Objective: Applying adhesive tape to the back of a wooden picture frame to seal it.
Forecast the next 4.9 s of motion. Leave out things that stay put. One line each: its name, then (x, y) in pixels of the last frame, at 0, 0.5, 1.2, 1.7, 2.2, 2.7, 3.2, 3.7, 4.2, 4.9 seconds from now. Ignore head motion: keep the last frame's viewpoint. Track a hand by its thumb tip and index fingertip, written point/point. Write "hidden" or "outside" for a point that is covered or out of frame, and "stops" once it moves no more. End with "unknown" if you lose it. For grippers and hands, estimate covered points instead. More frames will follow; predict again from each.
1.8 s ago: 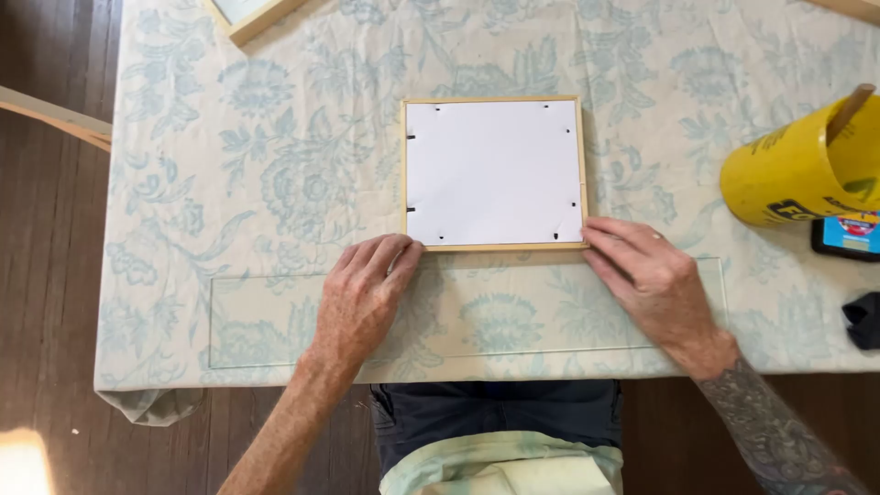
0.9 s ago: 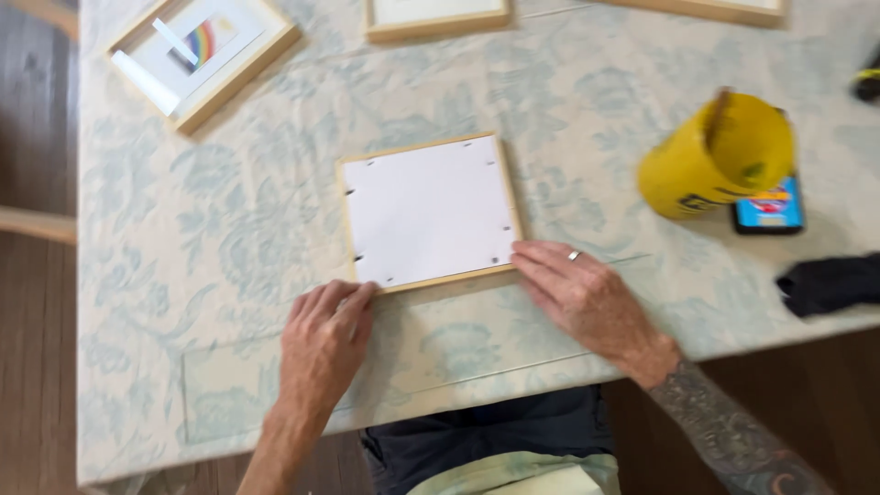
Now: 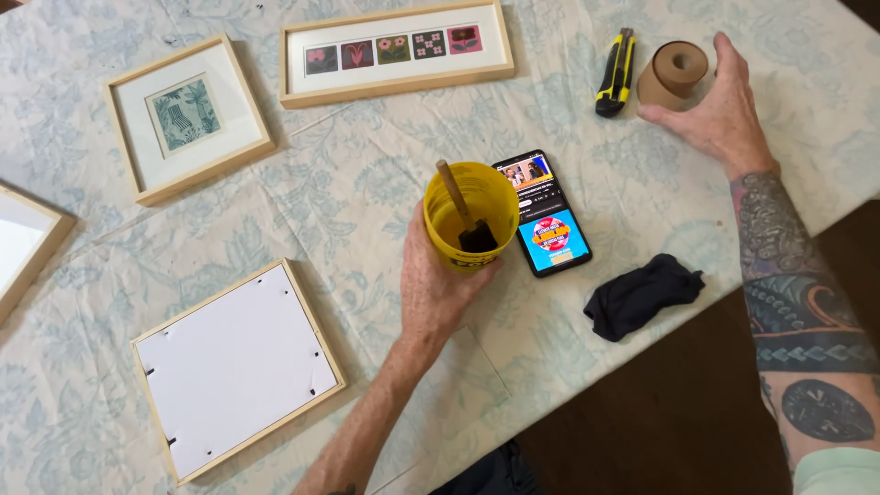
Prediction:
yellow plastic cup with brush: (470, 216) (418, 189) (446, 189) stops
roll of brown paper tape: (672, 76) (678, 81) (461, 453) outside (386, 494) outside (307, 456) (283, 401) (277, 398) (274, 394)
left hand: (495, 260)/(433, 196) (454, 230)/(380, 173) (433, 477)/(440, 430) outside outside/(346, 486) outside outside/(178, 481) (177, 462)/(164, 474) (163, 478)/(154, 472) (151, 480)/(143, 479)
right hand: (645, 110)/(720, 35) (651, 103)/(702, 52) (474, 485)/(432, 400) outside/(370, 473) outside/(380, 470) outside/(347, 482) (334, 480)/(304, 416) (308, 421)/(284, 369) (315, 413)/(291, 362) (327, 403)/(303, 347)

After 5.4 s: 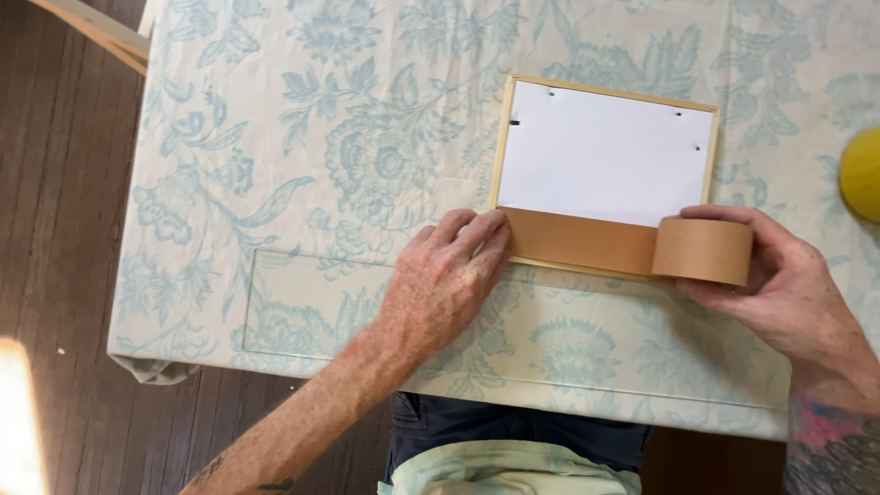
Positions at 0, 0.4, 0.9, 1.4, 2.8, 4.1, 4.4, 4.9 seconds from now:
roll of brown paper tape: (703, 250) (710, 250) (809, 266) (804, 265) (779, 265) (760, 254) stops
left hand: (501, 238)/(502, 226) (483, 253)/(498, 237) (503, 246)/(504, 237) (498, 246)/(501, 236) (496, 251)/(497, 239) (480, 250)/(519, 218) (486, 249)/(519, 222) (506, 245)/(512, 235)
right hand: (679, 290)/(687, 220) (693, 297)/(701, 223) (761, 302)/(770, 236) (754, 299)/(762, 238) (717, 287)/(723, 246) (705, 242)/(712, 243) (707, 242)/(710, 241) (713, 239)/(711, 242)

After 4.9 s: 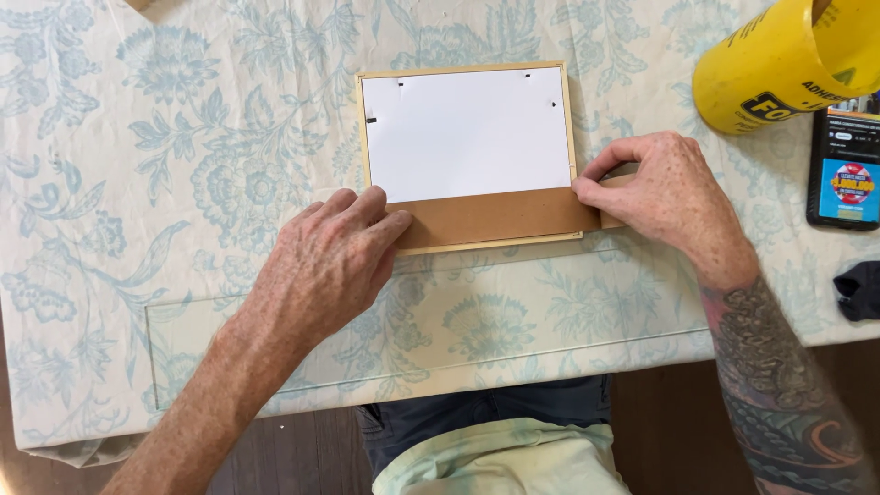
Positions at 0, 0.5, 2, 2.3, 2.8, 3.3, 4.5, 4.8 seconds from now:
left hand: (390, 241)/(393, 230) (415, 227)/(394, 231) (465, 230)/(452, 245) (505, 220)/(513, 212) (507, 230)/(529, 197) (505, 229)/(554, 205) (515, 223)/(559, 189) (513, 227)/(559, 191)
right hand: (584, 188)/(585, 191) (585, 187)/(584, 192) (548, 226)/(518, 211) (551, 224)/(530, 214) (546, 228)/(558, 209) (607, 211)/(606, 193) (573, 193)/(585, 188) (577, 191)/(583, 187)

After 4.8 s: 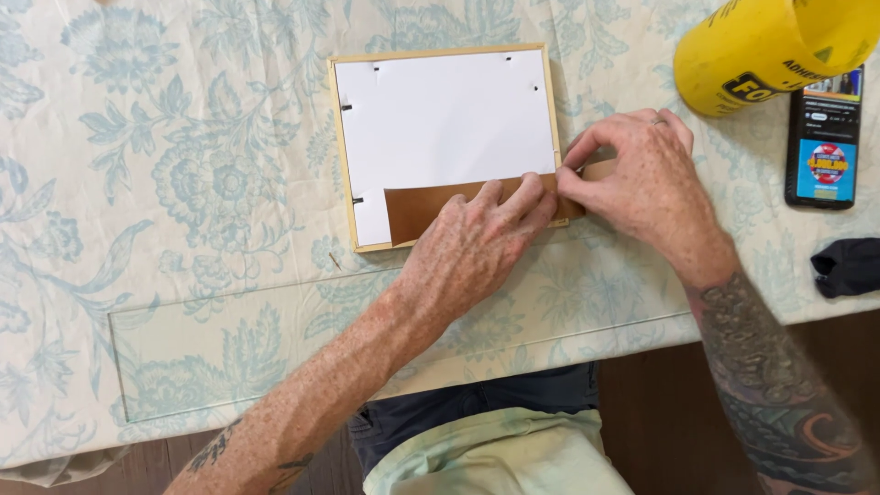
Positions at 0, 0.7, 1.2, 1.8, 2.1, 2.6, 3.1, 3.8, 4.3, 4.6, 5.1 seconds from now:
left hand: (500, 217)/(545, 179) (503, 214)/(534, 194) (500, 213)/(534, 197) (491, 217)/(533, 198) (491, 221)/(535, 191) (492, 222)/(540, 189) (494, 222)/(536, 193) (495, 221)/(535, 194) (495, 224)/(540, 188) (494, 226)/(541, 190) (492, 223)/(535, 196)
right hand: (563, 179)/(569, 174) (567, 171)/(571, 178) (567, 171)/(572, 177) (592, 167)/(578, 157) (583, 210)/(563, 184) (585, 202)/(550, 175) (591, 205)/(552, 177) (587, 198)/(551, 180) (581, 204)/(554, 185) (581, 209)/(556, 193) (583, 217)/(561, 205)

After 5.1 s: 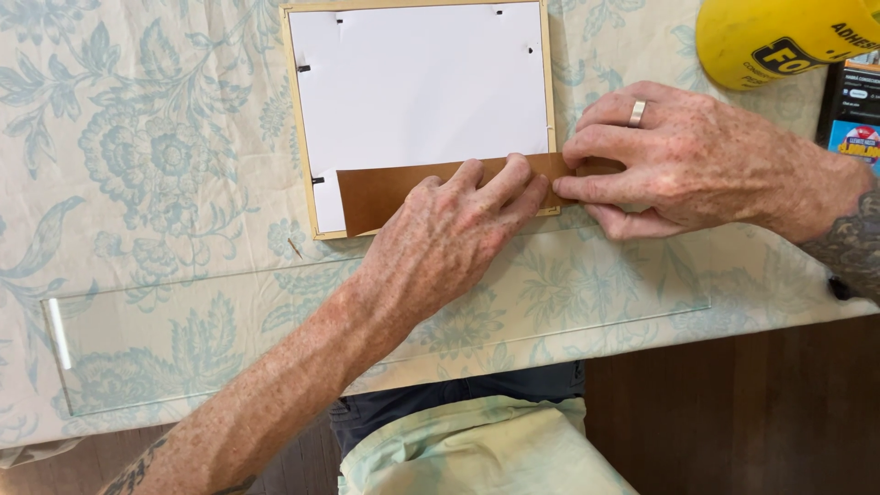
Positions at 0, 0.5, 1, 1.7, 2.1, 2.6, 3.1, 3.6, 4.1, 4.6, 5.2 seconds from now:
roll of brown paper tape: (610, 176) (609, 178) (610, 177) (617, 169) (645, 159) (640, 153) (640, 168) (634, 202) (640, 188) stops
left hand: (481, 203)/(531, 173) (479, 206)/(530, 176) (478, 202)/(528, 175) (488, 205)/(534, 180) (541, 174)/(537, 162) (528, 212)/(530, 165) (591, 267)/(581, 236) (636, 347)/(615, 310) (673, 318)/(657, 243) (687, 279)/(669, 247) (677, 257)/(663, 244)
right hand: (586, 200)/(562, 184) (588, 208)/(564, 197) (581, 204)/(556, 191) (586, 197)/(562, 148) (654, 178)/(680, 95) (659, 188)/(695, 105) (673, 176)/(663, 96) (705, 182)/(664, 161) (679, 315)/(710, 273) (698, 263)/(693, 236) (687, 241)/(674, 224)

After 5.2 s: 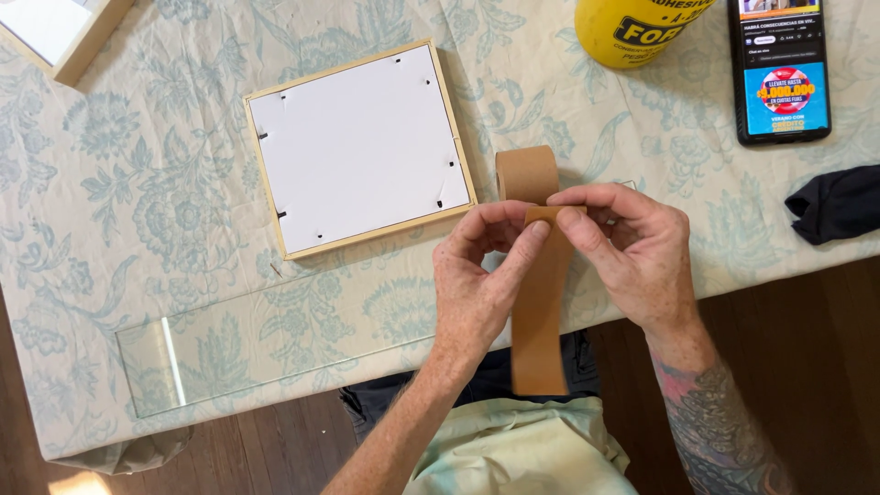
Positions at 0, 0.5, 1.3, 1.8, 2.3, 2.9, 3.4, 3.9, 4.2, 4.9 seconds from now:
left hand: (541, 228)/(533, 220) (540, 222)/(520, 203) (536, 222)/(515, 210) (549, 231)/(530, 217) (557, 243)/(541, 227) (556, 248)/(528, 214) (557, 252)/(533, 218) (542, 250)/(526, 218) (546, 264)/(533, 239) (498, 246)/(513, 239)
right hand: (564, 215)/(555, 203) (563, 205)/(555, 198) (568, 221)/(569, 205) (549, 218)/(553, 202) (581, 225)/(584, 217) (556, 228)/(551, 217) (543, 234)/(547, 228) (585, 233)/(584, 206) (566, 240)/(571, 231) (552, 248)/(557, 242)

